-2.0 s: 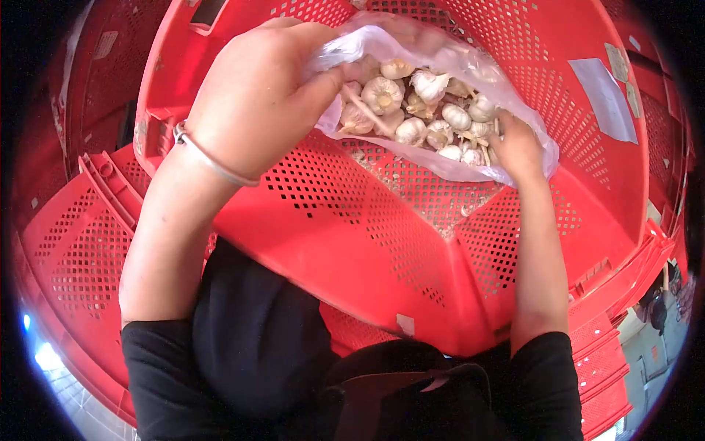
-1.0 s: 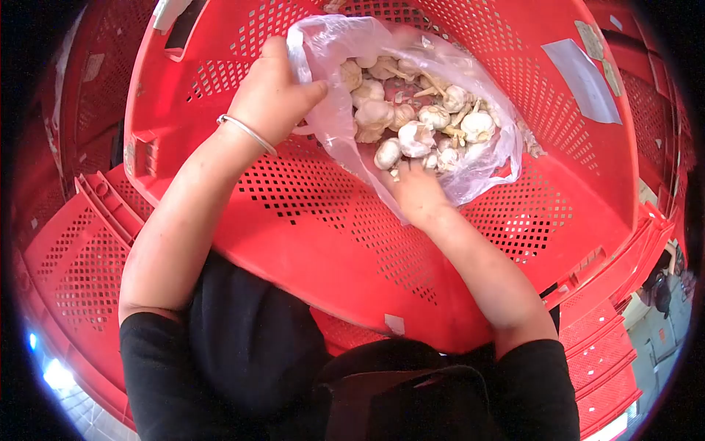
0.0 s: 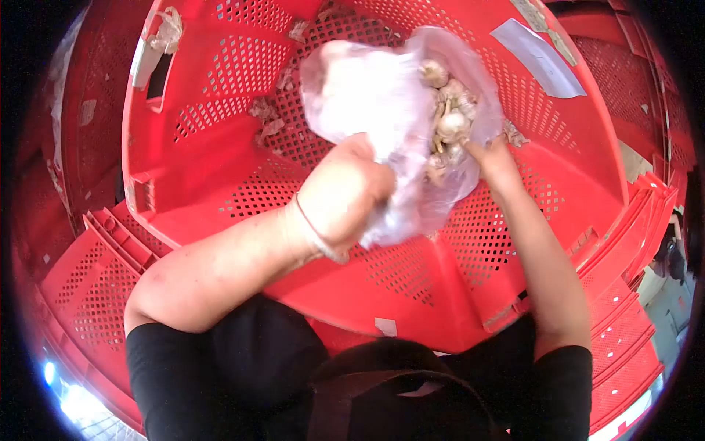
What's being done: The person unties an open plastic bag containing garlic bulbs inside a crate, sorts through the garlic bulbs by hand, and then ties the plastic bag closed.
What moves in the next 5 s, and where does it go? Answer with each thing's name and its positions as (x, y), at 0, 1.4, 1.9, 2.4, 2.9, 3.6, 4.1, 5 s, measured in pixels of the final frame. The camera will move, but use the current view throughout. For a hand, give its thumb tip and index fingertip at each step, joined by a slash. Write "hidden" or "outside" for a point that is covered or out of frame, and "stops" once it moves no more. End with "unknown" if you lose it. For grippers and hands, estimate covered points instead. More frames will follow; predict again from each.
translucent plastic bag of garlic bulbs: (401, 127) (378, 123) (387, 135) (370, 127) (385, 126) (386, 129) (393, 120) (389, 130)
left hand: (379, 175)/(402, 143) (298, 110)/(307, 95) (295, 105)/(301, 96) (298, 99)/(309, 72) (320, 115)/(329, 70) (323, 123)/(317, 60) (434, 322)/(500, 300) (413, 331)/(463, 268)
right hand: (465, 139)/(475, 123) (400, 129)/(426, 93) (285, 180)/(282, 155) (445, 145)/(458, 111) (380, 143)/(400, 113) (450, 115)/(460, 102) (402, 122)/(405, 92) (414, 157)/(420, 169)

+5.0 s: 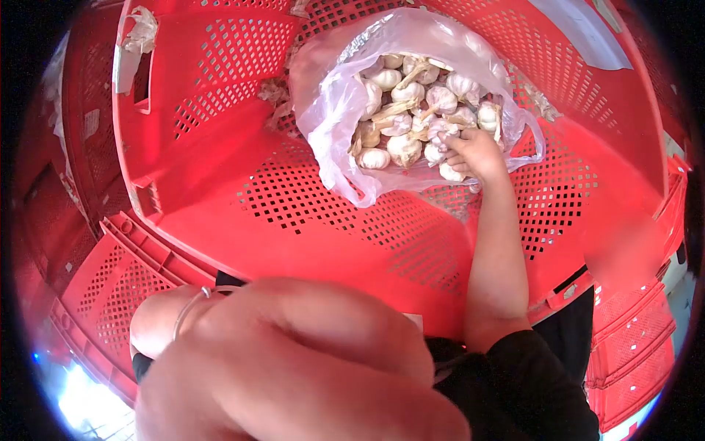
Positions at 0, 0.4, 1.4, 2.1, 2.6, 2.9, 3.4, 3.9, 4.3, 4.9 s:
translucent plastic bag of garlic bulbs: (408, 105) (408, 105) (401, 105) (392, 103) (328, 122) (296, 112) (310, 106) hidden (538, 278) (377, 231)
left hand: (422, 395)/(498, 341) (430, 389)/(497, 311) (428, 373)/(461, 260) (336, 113)/(355, 105) (208, 100)/(206, 59) (209, 118)/(206, 84) (215, 119)/(214, 80) outside/(464, 138) (317, 193)/(298, 42) (262, 158)/(260, 122)
right hand: (440, 134)/(447, 147) (437, 115)/(443, 135) (468, 140)/(469, 144) (507, 130)/(500, 127) (465, 146)/(422, 100) (586, 78)/(554, 55) (552, 70)/(535, 68) (550, 86)/(546, 103) (559, 124)/(556, 126) (545, 150)/(547, 124)

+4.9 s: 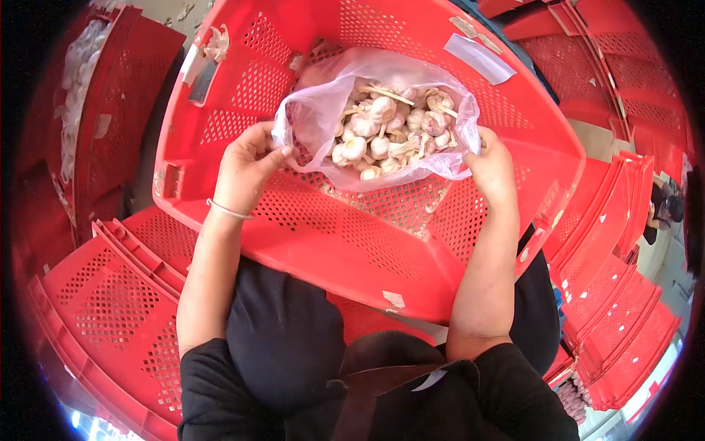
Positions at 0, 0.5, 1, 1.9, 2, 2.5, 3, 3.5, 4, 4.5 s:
translucent plastic bag of garlic bulbs: (380, 121) (371, 127) (436, 193) (343, 112) (344, 115) (328, 120) (355, 110) (372, 104) (386, 107) (383, 124)
left hand: (289, 149)/(289, 128) (285, 137)/(285, 135) (323, 179)/(319, 169) (380, 126)/(381, 125) (380, 106)/(380, 111) (374, 124)/(377, 119) (356, 124)/(345, 125) (359, 122)/(354, 138) (354, 168)/(326, 164) (330, 163)/(314, 160)
right hand: (469, 148)/(469, 132) (467, 156)/(457, 140) (533, 201)/(544, 159) (392, 120)/(389, 82) (399, 122)/(399, 101) (407, 86)/(395, 78) (402, 94)/(408, 94) (447, 80)/(437, 78) (443, 115)/(435, 113) (443, 119)/(440, 118)

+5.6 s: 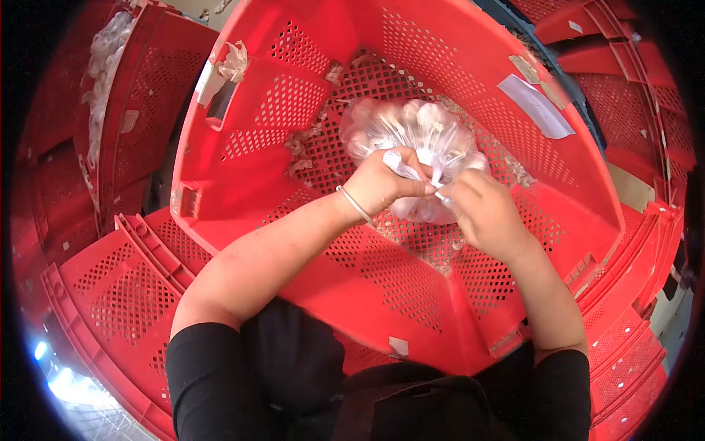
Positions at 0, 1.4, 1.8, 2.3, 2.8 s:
translucent plastic bag of garlic bulbs: (413, 154) (466, 169) (433, 161) (440, 162) (428, 164)
left hand: (430, 189)/(419, 182) (421, 177)/(430, 168) (370, 198)/(365, 197) (425, 205)/(450, 163) (429, 174)/(440, 156)
right hand: (455, 200)/(451, 189) (442, 149)/(439, 142) (482, 139)/(481, 127) (532, 370)/(540, 345) outside

